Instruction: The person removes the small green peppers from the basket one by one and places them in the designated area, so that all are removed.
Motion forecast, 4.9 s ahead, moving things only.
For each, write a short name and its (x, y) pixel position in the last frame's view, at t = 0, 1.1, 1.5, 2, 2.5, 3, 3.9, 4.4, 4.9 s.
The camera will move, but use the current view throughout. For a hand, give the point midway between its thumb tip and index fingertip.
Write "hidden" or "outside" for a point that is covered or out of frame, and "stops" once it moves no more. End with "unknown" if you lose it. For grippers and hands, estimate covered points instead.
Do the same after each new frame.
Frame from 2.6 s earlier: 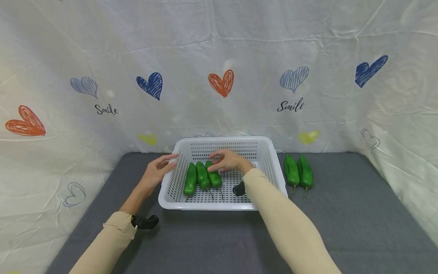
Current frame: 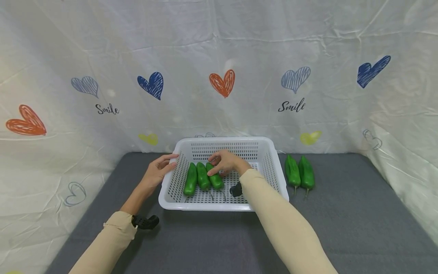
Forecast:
small green pepper: (215, 177) (216, 177) (216, 177) (216, 175) (216, 173) (213, 167) (217, 150) (229, 146) (242, 147)
right hand: (206, 168) (207, 169) (208, 169) (209, 167) (209, 165) (206, 157) (212, 138) (226, 133) (239, 134)

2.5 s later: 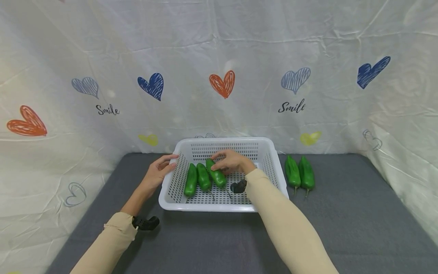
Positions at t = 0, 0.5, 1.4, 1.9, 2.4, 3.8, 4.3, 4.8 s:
small green pepper: (216, 174) (213, 167) (217, 150) (230, 147) (242, 147) (293, 157) (307, 161) (317, 166)
right hand: (209, 165) (206, 158) (212, 139) (226, 134) (239, 134) (291, 143) (305, 148) (316, 152)

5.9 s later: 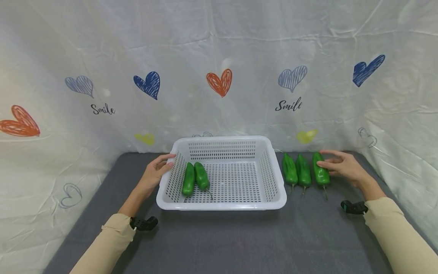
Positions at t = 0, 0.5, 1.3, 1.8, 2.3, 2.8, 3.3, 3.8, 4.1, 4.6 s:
right hand: (318, 158) (316, 159) (313, 160) (314, 161) (321, 159) (324, 153) (306, 144) (284, 135) (270, 129) (245, 126)

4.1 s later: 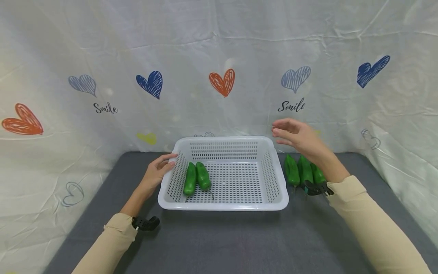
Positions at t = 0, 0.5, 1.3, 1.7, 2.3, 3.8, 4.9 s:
right hand: (272, 130) (247, 127) (217, 133) (211, 139) (201, 147) (193, 167) (196, 167)

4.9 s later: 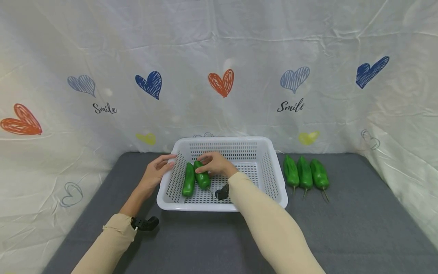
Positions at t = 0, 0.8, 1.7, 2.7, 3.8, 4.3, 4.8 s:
small green pepper: (202, 175) (204, 168) (209, 161) (220, 151) (247, 147) (266, 147) (287, 150)
right hand: (195, 167) (197, 159) (202, 150) (214, 137) (243, 133) (262, 132) (284, 136)

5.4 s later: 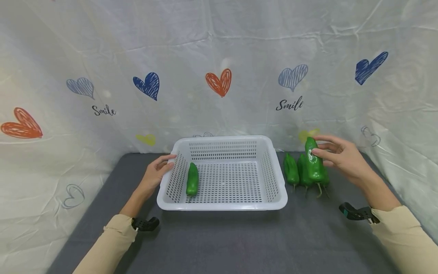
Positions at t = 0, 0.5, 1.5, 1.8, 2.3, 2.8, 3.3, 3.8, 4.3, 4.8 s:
small green pepper: (313, 160) (333, 168) (341, 175) (340, 173) (336, 173) stops
right hand: (312, 144) (331, 154) (338, 162) (337, 161) (333, 160) (330, 161) (329, 162) (332, 162) (335, 157) (325, 150)

